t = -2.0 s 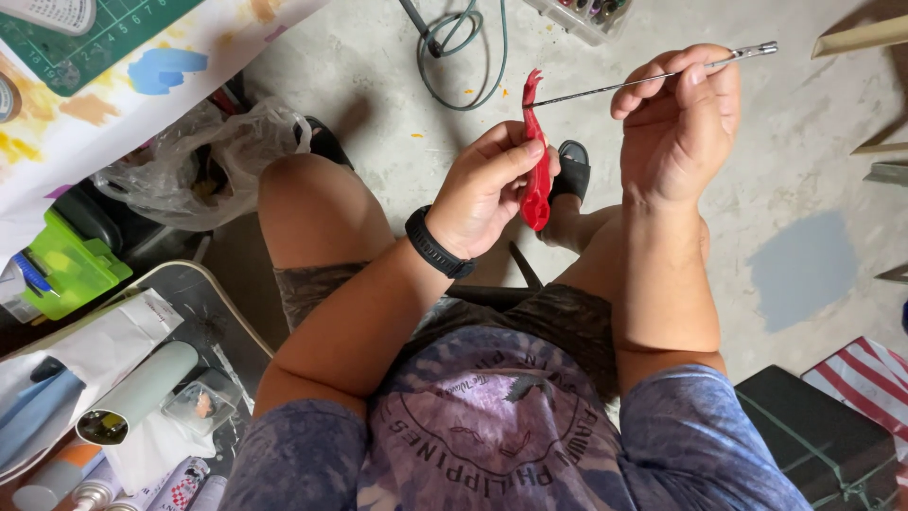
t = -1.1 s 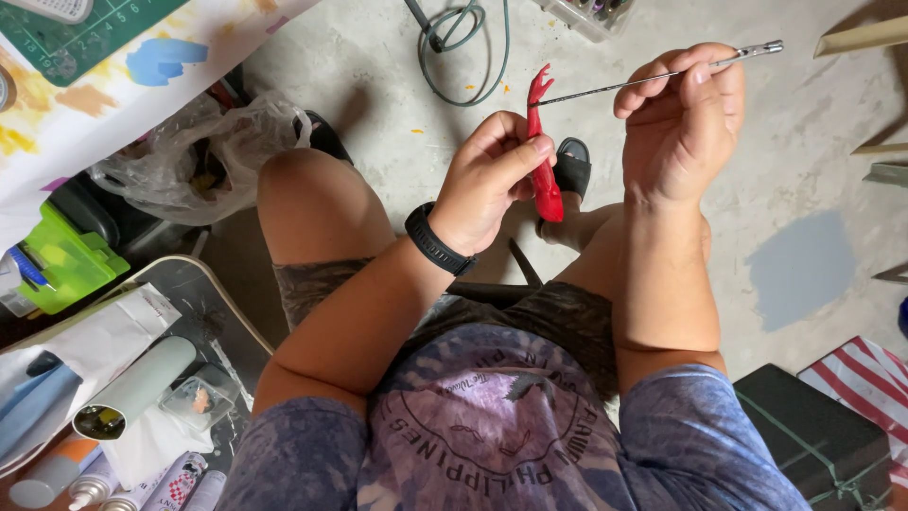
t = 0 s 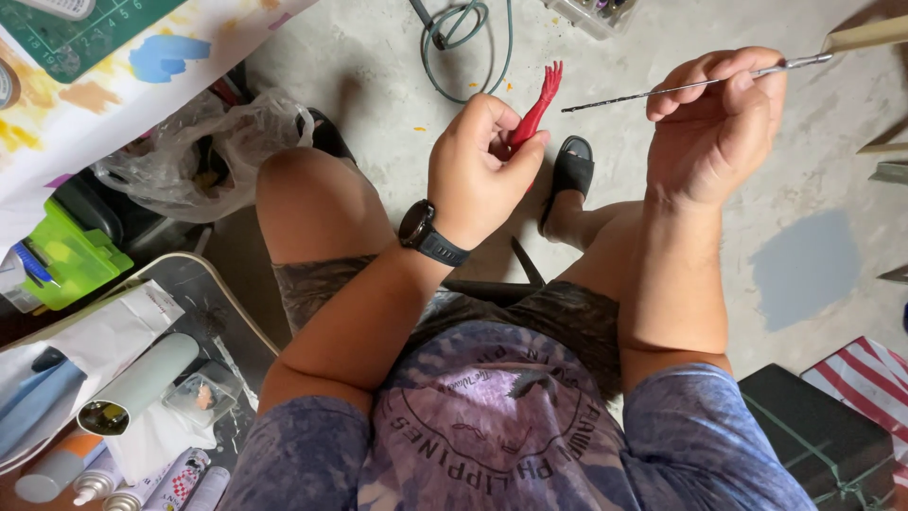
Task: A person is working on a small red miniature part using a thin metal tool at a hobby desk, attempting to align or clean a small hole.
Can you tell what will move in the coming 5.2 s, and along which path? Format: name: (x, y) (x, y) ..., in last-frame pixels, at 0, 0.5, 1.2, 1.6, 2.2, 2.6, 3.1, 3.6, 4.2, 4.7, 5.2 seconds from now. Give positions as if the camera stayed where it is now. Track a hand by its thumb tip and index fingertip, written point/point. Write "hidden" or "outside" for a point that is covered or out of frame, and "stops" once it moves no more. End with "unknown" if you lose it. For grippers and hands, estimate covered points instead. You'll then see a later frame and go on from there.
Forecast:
red miniature figurine arm: (531, 121) (523, 122) (532, 138) (531, 143) (532, 148) (530, 148) stops
thin metal detail brush tool: (698, 84) (713, 87) (670, 104) (653, 90) (648, 90) (657, 85) (642, 91) (646, 92) (650, 88) (637, 92) (633, 94)
left hand: (540, 136)/(513, 135) (520, 126)/(512, 117) (498, 111)/(522, 130) (504, 116)/(519, 134) (516, 125)/(521, 136) (493, 121)/(517, 137) (501, 126)/(515, 140) (495, 130)/(510, 143) (496, 129)/(509, 144) (501, 129)/(510, 145) (504, 138)/(507, 146)
right hand: (736, 74)/(719, 80) (745, 74)/(730, 84) (703, 86)/(692, 93) (673, 76)/(660, 82) (667, 76)/(652, 82) (679, 78)/(662, 79) (653, 76)/(640, 86) (658, 76)/(647, 87) (665, 76)/(653, 84) (646, 78)/(634, 88) (643, 83)/(630, 93)

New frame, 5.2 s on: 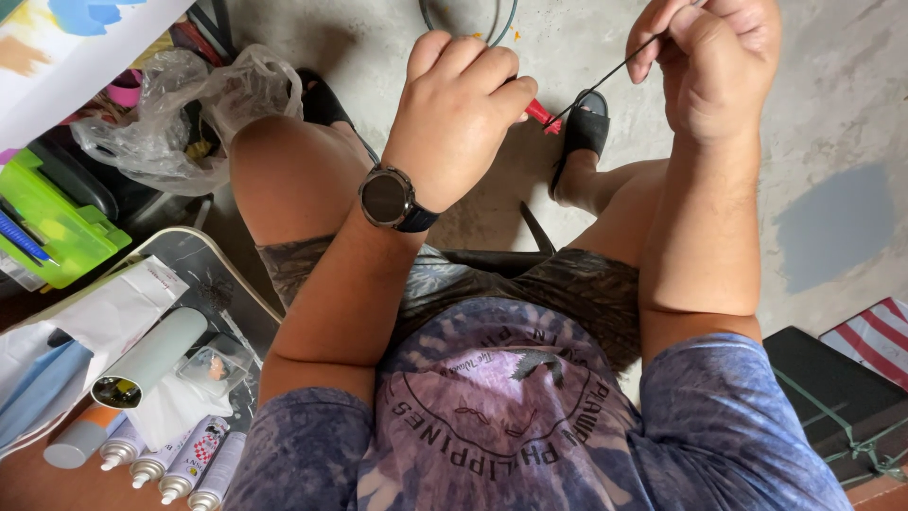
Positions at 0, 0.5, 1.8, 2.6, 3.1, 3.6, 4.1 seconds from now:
red miniature figurine arm: (533, 108) (534, 107) (538, 101) (508, 70) stops
thin metal detail brush tool: (660, 34) (672, 29) (693, 6) outside outside outside outside
left hand: (510, 93)/(513, 102) (509, 92)/(514, 101) (517, 86)/(529, 89) (515, 57)/(511, 75) (518, 59)/(535, 74) (510, 56)/(532, 76) (529, 69)/(521, 89)
right hand: (673, 20)/(657, 33) (694, 10)/(681, 23) outside/(688, 8) outside outside outside outside

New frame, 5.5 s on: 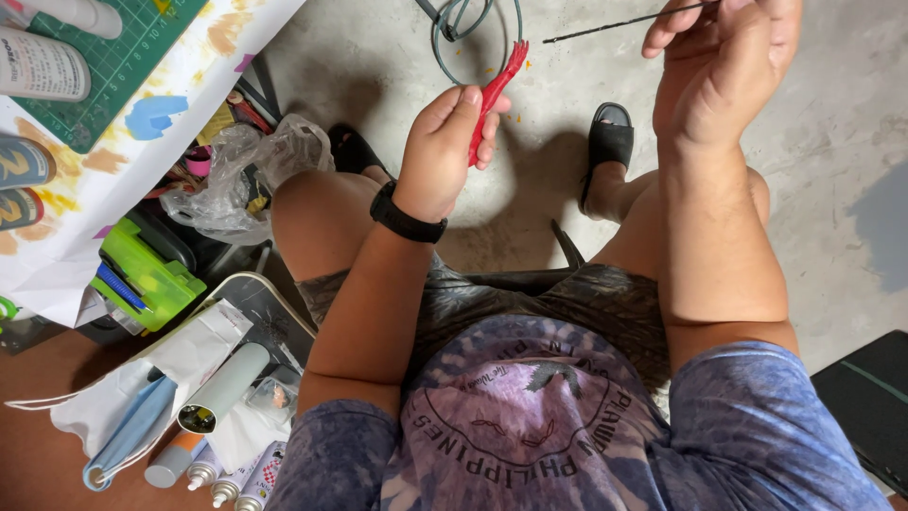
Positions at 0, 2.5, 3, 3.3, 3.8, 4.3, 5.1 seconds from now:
red miniature figurine arm: (485, 102) outside outside outside outside outside outside
thin metal detail brush tool: (681, 10) hidden outside outside outside outside outside
left hand: (473, 91)/(508, 109) outside unknown
right hand: (726, 7)/(719, 7) outside outside outside outside outside outside

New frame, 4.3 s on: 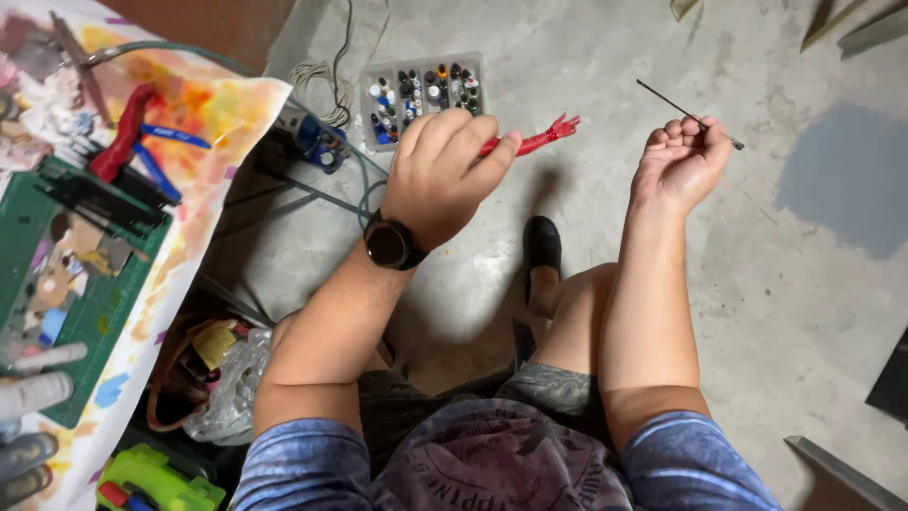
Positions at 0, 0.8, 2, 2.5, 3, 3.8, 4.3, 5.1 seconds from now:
red miniature figurine arm: (524, 146) (440, 197) (416, 179) (414, 178) (409, 177) (404, 192) (402, 196) (407, 201)
thin metal detail brush tool: (691, 115) (656, 110) (661, 104) (655, 104) stops
left hand: (502, 145)/(513, 138) (419, 207)/(423, 201) (407, 194)/(404, 169) (406, 194)/(405, 171) (401, 194)/(402, 175) (390, 201)/(396, 180) (390, 203)/(395, 182) (391, 206)/(395, 189)
right hand: (716, 126)/(707, 127) (680, 119)/(670, 120) (687, 114)/(678, 116) (681, 113)/(672, 115) stops

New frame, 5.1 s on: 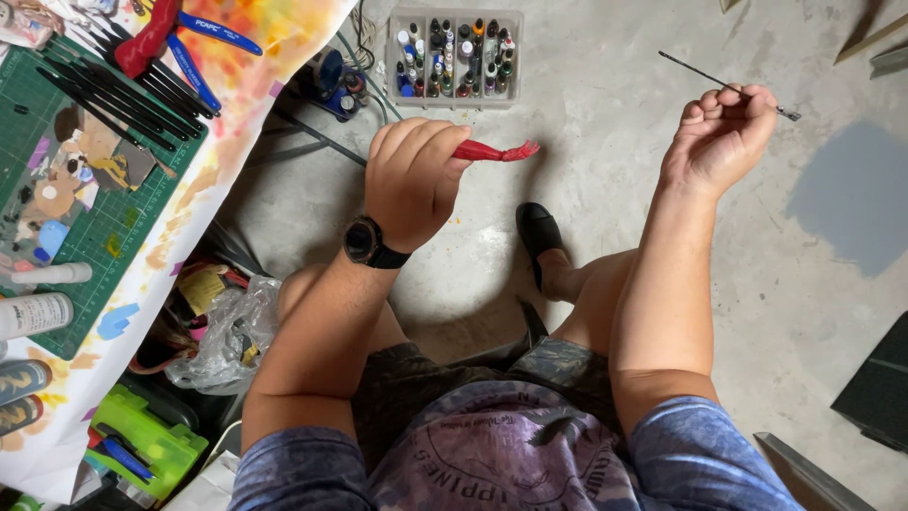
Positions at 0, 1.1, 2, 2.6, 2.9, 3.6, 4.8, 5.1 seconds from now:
red miniature figurine arm: (478, 150) (480, 178) (478, 179) (476, 170) (461, 151) (409, 169) (426, 205) (420, 206)
thin metal detail brush tool: (728, 87) (713, 84) (714, 82) (712, 82) (710, 76) (662, 56) (655, 65) (654, 65)
left hand: (462, 154)/(465, 136) (465, 183)/(469, 191) (467, 186)/(468, 194) (462, 170)/(460, 181) (446, 156)/(450, 147) (401, 188)/(416, 169) (421, 205)/(443, 212) (416, 202)/(437, 215)
right hand: (753, 100)/(747, 100) (738, 96)/(732, 96) (741, 93)/(732, 93) (738, 93)/(731, 92) (735, 88)/(727, 86) (692, 65)/(682, 63) (684, 72)/(675, 71) (685, 68)/(676, 69)

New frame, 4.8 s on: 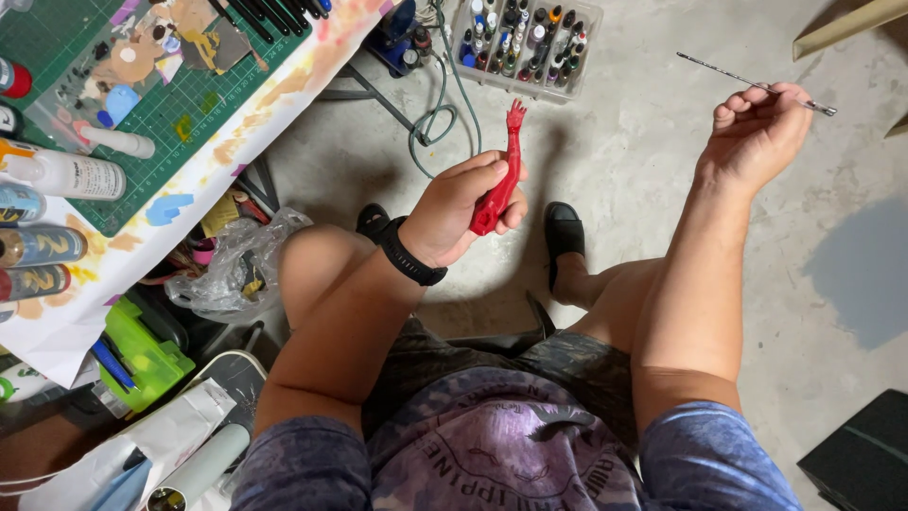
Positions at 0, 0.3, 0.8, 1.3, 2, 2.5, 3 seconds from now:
red miniature figurine arm: (508, 169) (502, 168) (499, 138) (460, 145) (424, 130) (294, 45) outside
thin metal detail brush tool: (756, 85) (754, 86) (751, 80) (654, 122) (625, 137) (637, 169) (658, 165)
left hand: (504, 167)/(523, 180) (500, 163)/(515, 182) (493, 150)/(496, 168) (454, 157)/(457, 170) (420, 139)/(430, 147) (275, 67)/(285, 32) outside
right hand: (784, 99)/(775, 96) (786, 95)/(776, 95) (786, 90)/(782, 97) (674, 136)/(684, 131) (657, 160)/(659, 159) (662, 185)/(662, 187) (682, 185)/(682, 181)

